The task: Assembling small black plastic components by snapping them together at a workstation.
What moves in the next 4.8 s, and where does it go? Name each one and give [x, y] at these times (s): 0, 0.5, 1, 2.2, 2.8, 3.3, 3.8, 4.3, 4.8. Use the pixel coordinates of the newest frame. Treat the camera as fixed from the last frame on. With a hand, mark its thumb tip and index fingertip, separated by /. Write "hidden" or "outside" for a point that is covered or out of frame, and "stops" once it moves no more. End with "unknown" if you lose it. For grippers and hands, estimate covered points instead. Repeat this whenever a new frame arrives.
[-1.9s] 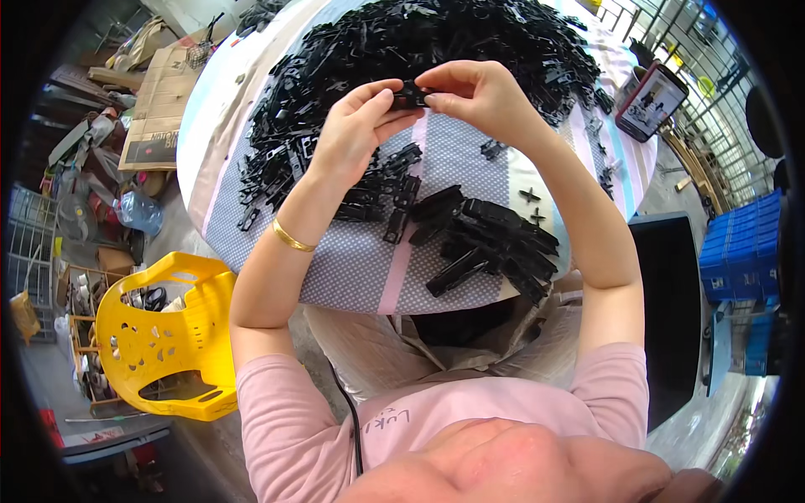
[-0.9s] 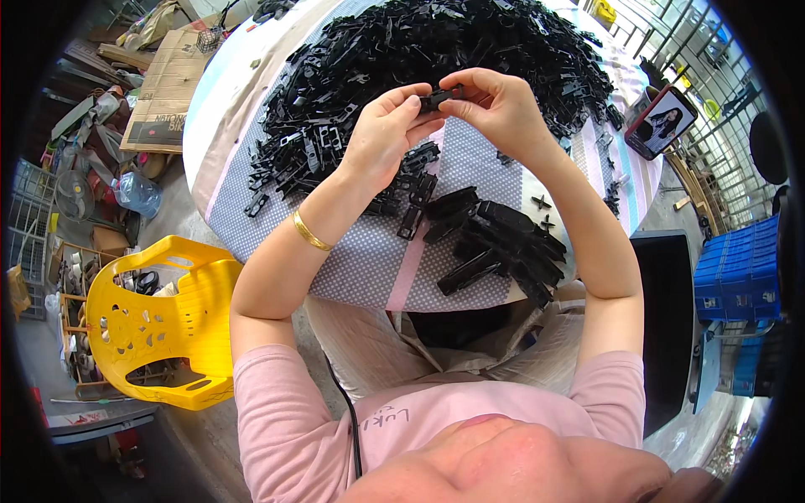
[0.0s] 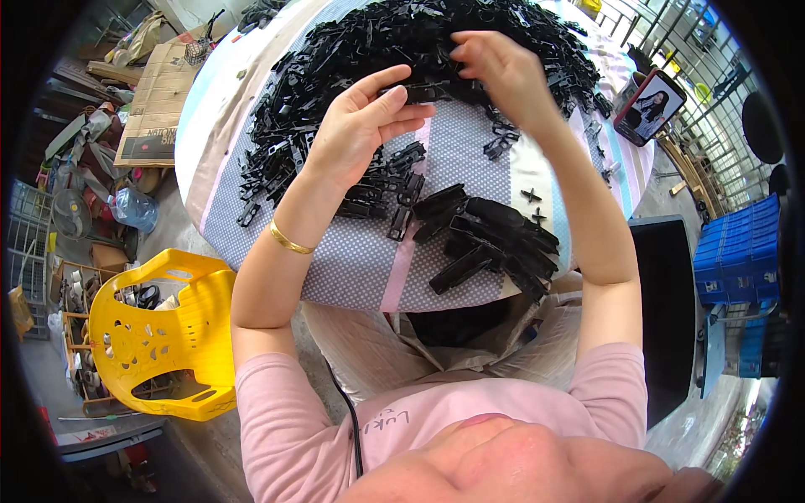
black plastic buckle housing: [419, 94] [422, 103] [426, 109] [435, 119] [421, 111] [419, 104] [425, 108] [422, 105] [418, 95]
left hand: [402, 88]/[412, 71] [400, 95]/[417, 92] [404, 99]/[417, 93] [445, 144]/[451, 100] [410, 102]/[416, 98] [399, 98]/[414, 92] [405, 101]/[417, 92] [408, 103]/[415, 93] [405, 92]/[408, 79]
right hand: [463, 51]/[456, 43] [498, 72]/[493, 56] [443, 114]/[431, 92] [456, 125]/[443, 114] [479, 118]/[471, 103] [438, 97]/[437, 105] [439, 96]/[441, 107] [427, 92]/[437, 100] [500, 50]/[505, 54]

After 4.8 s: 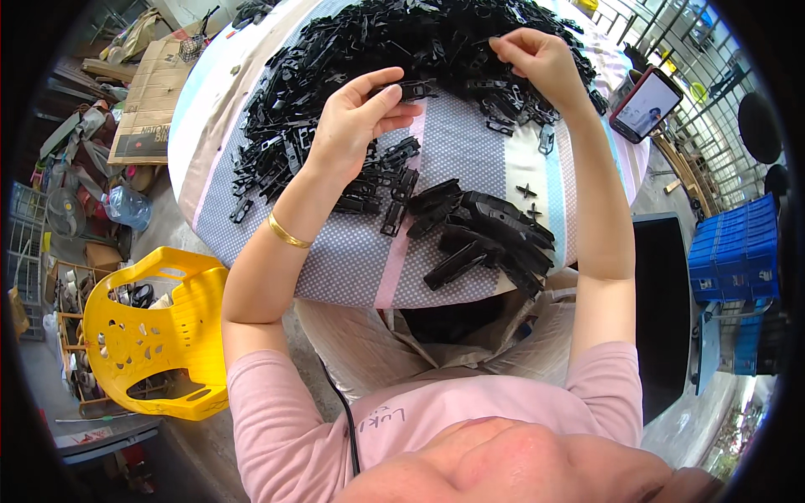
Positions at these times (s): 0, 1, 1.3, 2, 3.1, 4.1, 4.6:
black plastic buckle housing: [410, 91] [421, 105] [427, 107] [414, 92] hidden hidden hidden
left hand: [397, 88]/[401, 75] [404, 99]/[420, 89] [408, 103]/[422, 91] [408, 92]/[415, 61] [410, 105]/[416, 96] [391, 89]/[401, 77] [412, 102]/[419, 93]
right hand: [494, 45]/[498, 50] [430, 97]/[427, 92] [424, 103]/[437, 91] [443, 98]/[426, 90] [478, 97]/[478, 80] [414, 99]/[413, 77] [540, 67]/[558, 59]

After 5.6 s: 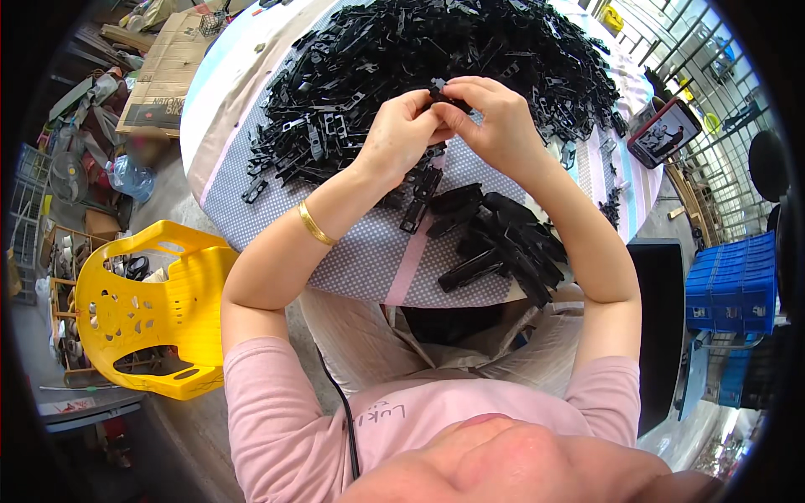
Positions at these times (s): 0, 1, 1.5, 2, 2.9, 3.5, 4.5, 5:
black plastic buckle housing: [444, 106] [450, 112] [443, 87] [407, 246] [479, 286] stops
black plastic buckle housing: hidden hidden hidden hidden hidden [437, 128] [431, 106] [436, 101]
left hand: [445, 104]/[454, 103] [436, 101]/[446, 94] [439, 84]/[443, 58] [404, 248]/[418, 232] [386, 189]/[395, 154] [441, 119]/[430, 100] [447, 117]/[447, 103] [446, 111]/[448, 96]
right hand: [452, 101]/[452, 85] [459, 121]/[446, 99] [467, 98]/[452, 83] [435, 165]/[424, 152] [475, 100]/[460, 92] [478, 113]/[472, 104] [464, 107]/[446, 78] [472, 85]/[474, 72]

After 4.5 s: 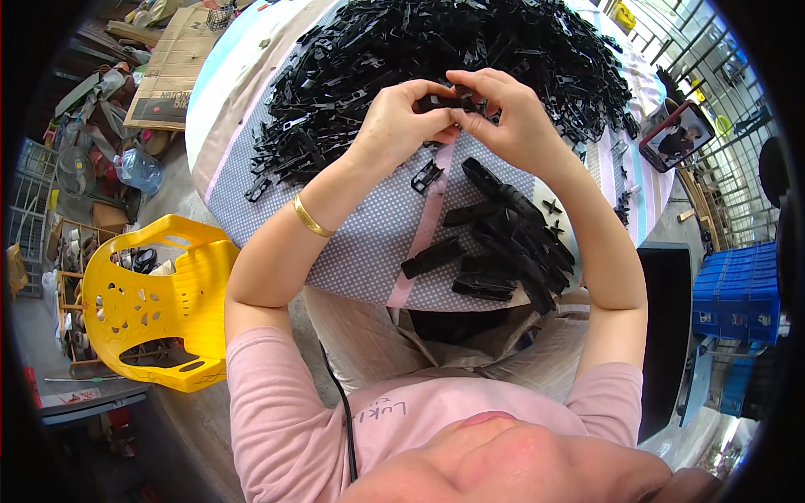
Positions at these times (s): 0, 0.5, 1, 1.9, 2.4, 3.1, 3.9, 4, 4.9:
black plastic buckle housing: [438, 103] [443, 99] [443, 98] [452, 91] [446, 87] [435, 85] [464, 95] [465, 95] [450, 90]
left hand: [454, 115]/[454, 100] [453, 109]/[456, 93] [443, 108]/[453, 87] [434, 76]/[458, 72] [442, 79]/[457, 60] [434, 78]/[440, 67] [438, 91]/[451, 77] [438, 92]/[452, 76] [447, 86]/[452, 57]
right hand: [472, 105]/[453, 75] [480, 83]/[482, 69] [469, 104]/[458, 77] [466, 100]/[452, 74] [467, 91]/[454, 67] [524, 10]/[533, 5] [478, 64]/[489, 105] [480, 63]/[489, 104] [481, 93]/[462, 76]

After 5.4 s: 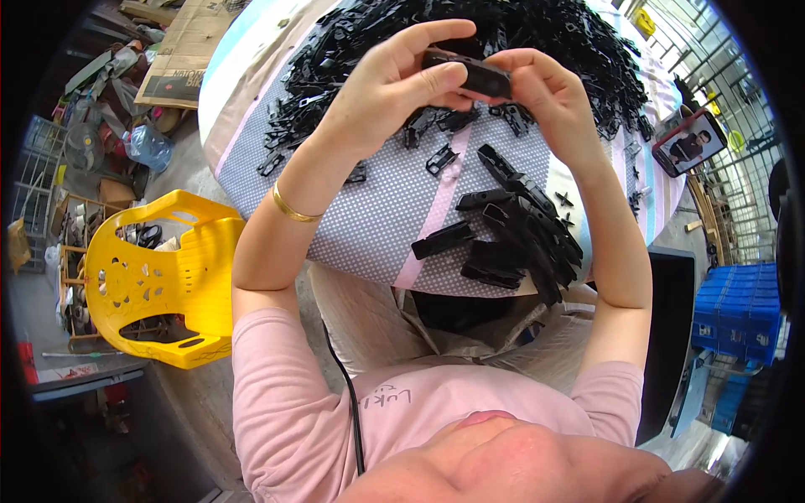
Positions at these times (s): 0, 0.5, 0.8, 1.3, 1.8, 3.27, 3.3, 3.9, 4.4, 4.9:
black plastic buckle housing: [467, 74] [438, 223] stops
black plastic buckle housing: hidden hidden hidden [440, 51] [441, 78] [459, 83] [460, 84] [462, 79] [460, 86] [452, 74]
left hand: [462, 70]/[470, 32] [357, 184]/[366, 140] [394, 135]/[392, 99] [449, 77]/[444, 46] [447, 90]/[464, 59] [460, 87]/[468, 63] [460, 86]/[469, 62] [436, 68]/[452, 59] [437, 75]/[449, 70] [428, 71]/[442, 63]
right hand: [507, 76]/[488, 62] [457, 164]/[443, 148] [475, 109]/[452, 84] [496, 83]/[484, 56] [489, 84]/[483, 71] [485, 89]/[489, 68] [486, 88]/[491, 65] [489, 91]/[497, 73] [495, 87]/[481, 75] [515, 68]/[511, 65]

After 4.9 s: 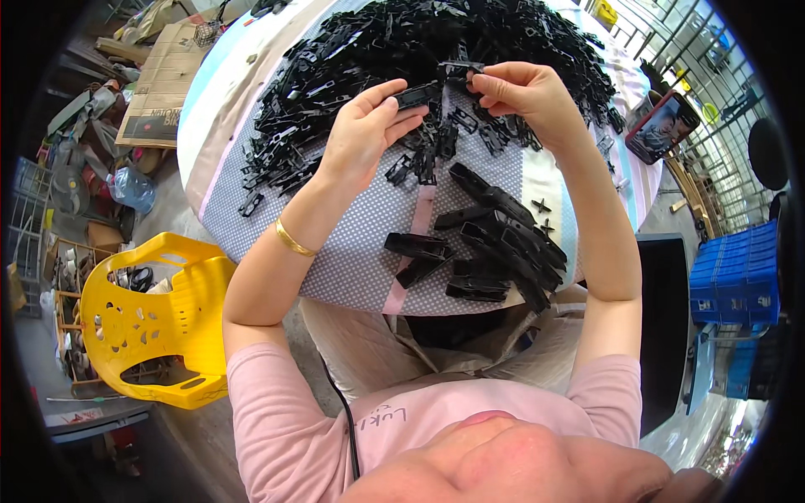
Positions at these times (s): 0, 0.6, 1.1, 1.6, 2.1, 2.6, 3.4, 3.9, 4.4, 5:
black plastic buckle housing: [416, 96] [426, 106] [423, 107] [400, 88] [386, 226] stops
left hand: [393, 97]/[406, 85] [401, 101]/[412, 88] [416, 102]/[419, 77] [381, 81]/[399, 61] [402, 215]/[402, 200] [392, 134]/[390, 127] [396, 98]/[419, 96] [409, 106]/[424, 105] [405, 106]/[428, 107] [411, 113]/[427, 102]
right hand: [477, 82]/[473, 79] [449, 115]/[449, 111] [442, 111]/[434, 89] [446, 80]/[415, 80] [437, 128]/[434, 119] [493, 59]/[493, 32] [447, 114]/[439, 73] [445, 136]/[441, 116] [447, 119]/[434, 95] [438, 129]/[426, 101]

